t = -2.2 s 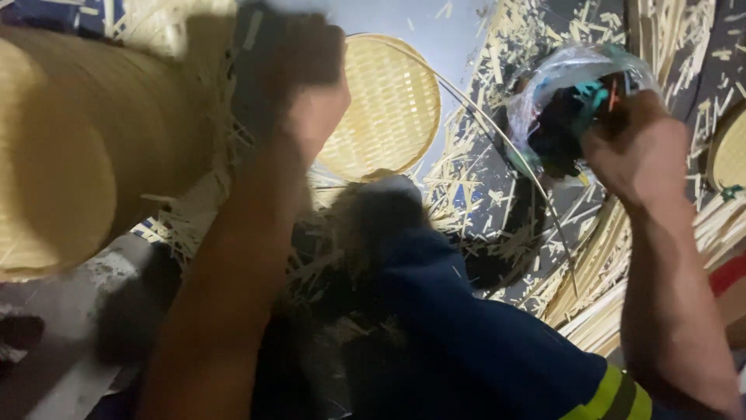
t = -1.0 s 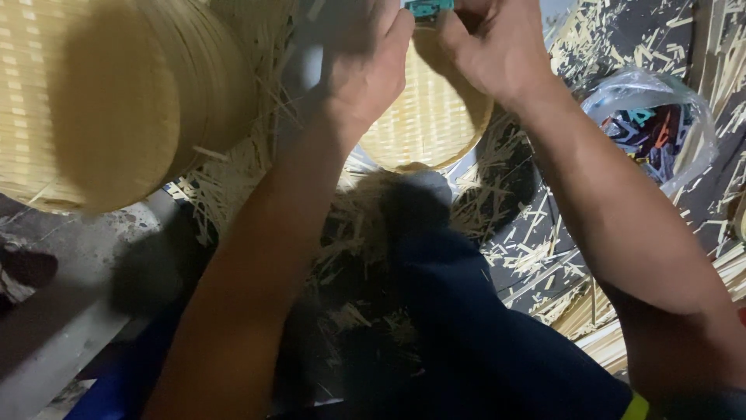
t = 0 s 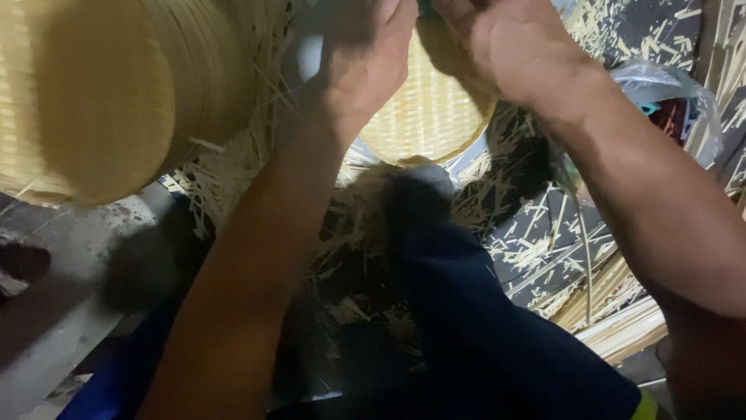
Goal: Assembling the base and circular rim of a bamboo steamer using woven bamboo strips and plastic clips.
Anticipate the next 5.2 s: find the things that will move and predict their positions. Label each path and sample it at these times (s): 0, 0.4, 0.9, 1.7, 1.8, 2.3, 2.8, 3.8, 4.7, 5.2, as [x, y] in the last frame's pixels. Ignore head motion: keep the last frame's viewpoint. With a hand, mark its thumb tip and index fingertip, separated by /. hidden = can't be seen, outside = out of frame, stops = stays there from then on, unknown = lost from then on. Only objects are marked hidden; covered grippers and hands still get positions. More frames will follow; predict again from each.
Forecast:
round woven bamboo tray: [427, 93] [448, 88] [427, 88] [432, 91] [422, 93] [421, 87] [427, 91] [442, 84] [438, 83] [444, 84]
teal plastic clip: [425, 6] [413, 25] [390, 60] [358, 109] [355, 114] [354, 107] [370, 147] [439, 160] [470, 151] [509, 118]
thin bamboo strip: [571, 187] [522, 107] [458, 6] [455, 33] [446, 39] [496, 82] [467, 51] [486, 33] [494, 23] [473, 16]
left hand: [397, 29]/[409, 6] [420, 47]/outside [407, 29]/[394, 6] [404, 36]/outside [409, 23]/outside [411, 18]/[399, 0] [396, 37]/[380, 8] [401, 56]/[383, 38] [415, 20]/outside [395, 48]/[386, 19]
right hand: [463, 47]/[446, 11] [497, 37]/[479, 12] unknown

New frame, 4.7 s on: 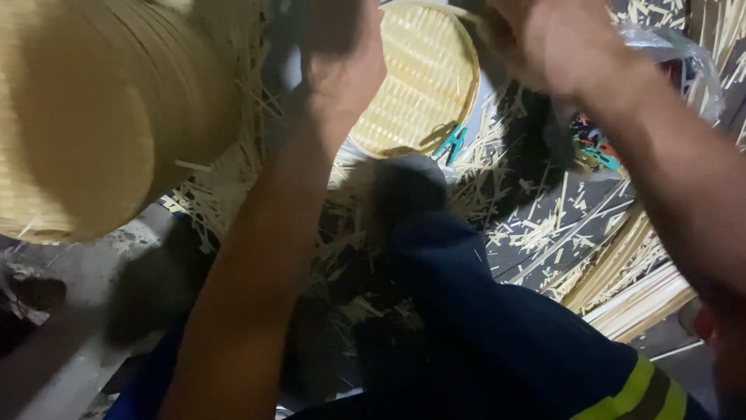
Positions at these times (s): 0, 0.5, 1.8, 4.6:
teal plastic clip: [451, 142] [486, 105] hidden hidden
thin bamboo strip: [457, 12] [435, 8] [396, 26] hidden
left hand: [377, 19]/outside [362, 50]/[348, 23] [351, 49]/[335, 45] [383, 25]/[368, 8]
right hand: [496, 44]/[512, 35] [438, 5]/[454, 15] [391, 30]/[409, 23] [434, 27]/[448, 22]

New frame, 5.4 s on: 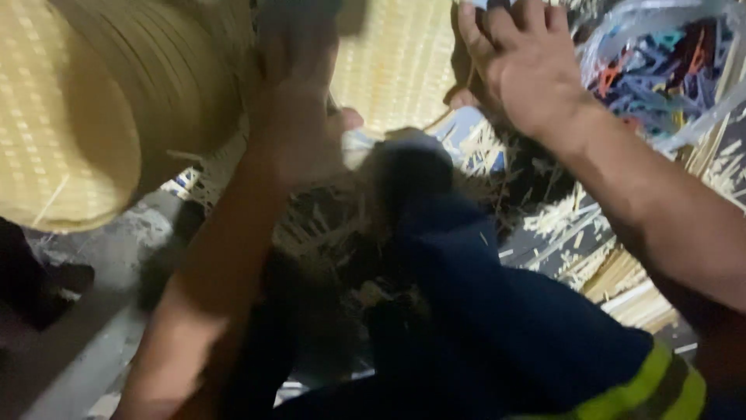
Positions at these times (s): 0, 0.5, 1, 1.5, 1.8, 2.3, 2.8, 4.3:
round woven bamboo tray: [396, 64] [414, 61] [444, 79] [422, 59] [413, 65] [380, 56] [402, 87] [434, 114]
teal plastic clip: hidden outside [529, 90] [510, 93] [495, 97] [375, 145] [361, 154] hidden
left hand: [362, 122]/[331, 39] [336, 76]/[338, 55] [380, 63]/[386, 53] [343, 66]/[348, 49] [343, 62]/[357, 47] [302, 29]/[305, 15] [373, 36]/[368, 31] [400, 88]/[402, 69]
right hand: [452, 106]/[462, 4] [507, 17]/outside [454, 21]/[469, 51] outside/[476, 27] outside [454, 18]/outside [394, 18]/[399, 29] [421, 67]/[423, 61]

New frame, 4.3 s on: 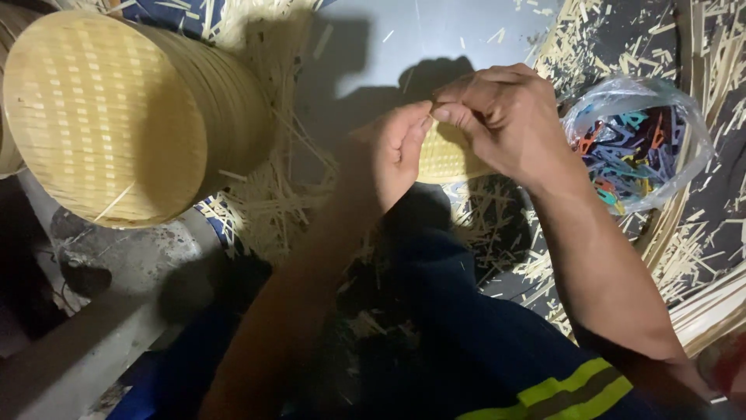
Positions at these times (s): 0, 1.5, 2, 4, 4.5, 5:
round woven bamboo tray: [449, 149] [453, 166] [457, 167] hidden hidden hidden
round woven bamboo tray: [105, 119] [105, 119] [105, 119] [169, 148] [115, 179] [192, 172]
left hand: [421, 126]/[423, 111] [404, 148]/[413, 128] [404, 143]/[410, 130] [75, 98]/[68, 36] [11, 88]/[10, 57] [16, 78]/[33, 33]
right hand: [441, 110]/[443, 106] [495, 143]/[483, 127] [516, 147]/[503, 131] unknown

